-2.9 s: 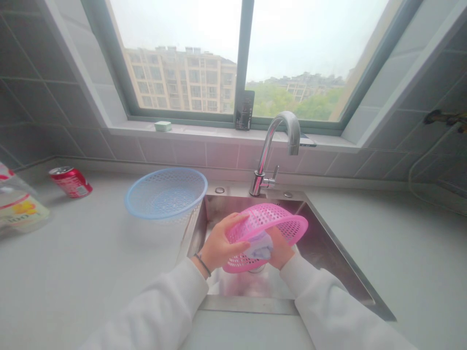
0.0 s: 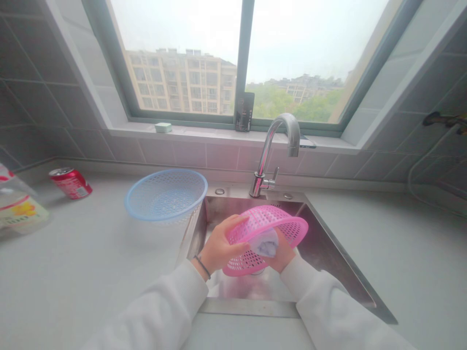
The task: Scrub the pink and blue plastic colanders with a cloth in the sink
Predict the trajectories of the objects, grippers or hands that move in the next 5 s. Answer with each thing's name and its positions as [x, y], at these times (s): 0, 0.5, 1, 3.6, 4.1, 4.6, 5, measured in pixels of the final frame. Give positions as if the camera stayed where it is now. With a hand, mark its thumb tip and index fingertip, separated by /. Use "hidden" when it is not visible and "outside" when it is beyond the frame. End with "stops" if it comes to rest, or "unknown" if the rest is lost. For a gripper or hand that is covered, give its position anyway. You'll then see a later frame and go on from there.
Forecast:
pale lavender cloth: hidden [259, 246] [256, 245] hidden [256, 242] [282, 232] [263, 249]
left hand: [253, 246]/[249, 218] [254, 243]/[251, 219] [253, 240]/[250, 218] [253, 248]/[250, 222] [248, 235]/[243, 215] [251, 247]/[247, 217] [256, 251]/[252, 220]

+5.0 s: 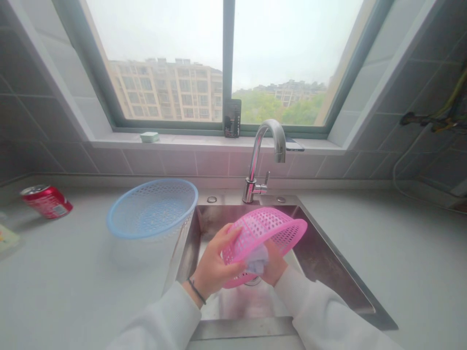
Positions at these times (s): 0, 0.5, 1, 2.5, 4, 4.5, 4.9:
pink plastic colander: [261, 243] [254, 237] [255, 237] [265, 238] [255, 235] [262, 240] [259, 237]
pale lavender cloth: [256, 260] [246, 264] [253, 258] hidden [241, 269] [238, 266] [241, 259]
left hand: [248, 263]/[243, 229] [238, 247]/[231, 222] [240, 258]/[223, 213] [247, 256]/[239, 220] [239, 246]/[232, 218] [240, 253]/[236, 221] [244, 256]/[239, 223]
right hand: [250, 230]/[238, 227] [244, 254]/[239, 243] [249, 226]/[236, 224] unknown

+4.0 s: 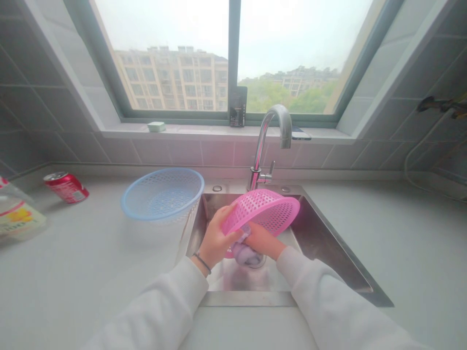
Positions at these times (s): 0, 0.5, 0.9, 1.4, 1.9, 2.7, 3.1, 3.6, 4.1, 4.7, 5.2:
pink plastic colander: [260, 220] [266, 225] [263, 221] [265, 228] [263, 225] [260, 233] [260, 231] [261, 233] [260, 232] [259, 235] [263, 233]
pale lavender cloth: [246, 252] [243, 248] [246, 242] [251, 233] [247, 253] [244, 252] [242, 237] [244, 252] [247, 227] [242, 252] [247, 221]
left hand: [244, 229]/[238, 204] [245, 234]/[242, 207] [249, 238]/[244, 209] [245, 230]/[241, 206] [249, 234]/[244, 208] [245, 226]/[240, 206] [243, 225]/[239, 205] [245, 227]/[241, 207] [241, 221]/[239, 204] [241, 221]/[238, 206] [238, 217]/[240, 203]

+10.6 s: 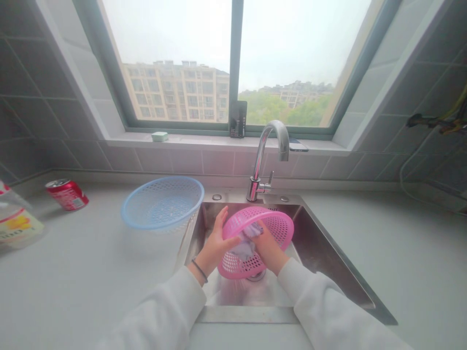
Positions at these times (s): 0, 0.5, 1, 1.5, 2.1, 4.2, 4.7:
pink plastic colander: [256, 241] [266, 239] [257, 242] [258, 244] [265, 247] [261, 257] [262, 246]
pale lavender cloth: [246, 242] [250, 234] [241, 257] [240, 261] [246, 232] hidden [241, 246]
left hand: [241, 236]/[226, 208] [244, 240]/[238, 212] [240, 232]/[232, 210] [239, 233]/[237, 214] [239, 231]/[242, 215] [247, 246]/[248, 224] [238, 230]/[242, 215]
right hand: [242, 230]/[245, 220] [248, 223]/[245, 216] [238, 247]/[234, 234] [238, 252]/[232, 242] [245, 226]/[246, 216] unknown

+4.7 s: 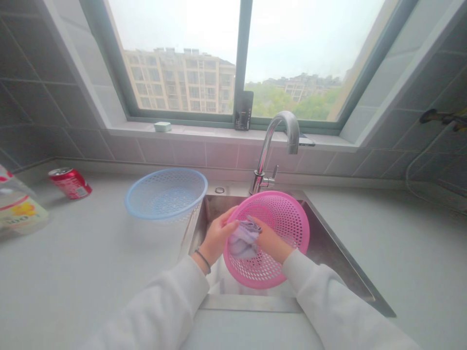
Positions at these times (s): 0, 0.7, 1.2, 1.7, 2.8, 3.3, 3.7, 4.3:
pink plastic colander: [266, 239] [261, 241] [266, 235] [263, 248] [265, 239] stops
pale lavender cloth: [244, 239] [242, 250] [248, 228] hidden [246, 231] [242, 255] [248, 229] [257, 219]
left hand: [243, 223]/[246, 209] [244, 226]/[243, 210] [241, 223]/[243, 207] [248, 232]/[246, 214] [241, 221]/[242, 207] [244, 225]/[242, 210] [243, 223]/[245, 209] [246, 225]/[246, 209]
right hand: [243, 236]/[238, 219] [242, 244]/[233, 230] [245, 225]/[244, 209] unknown

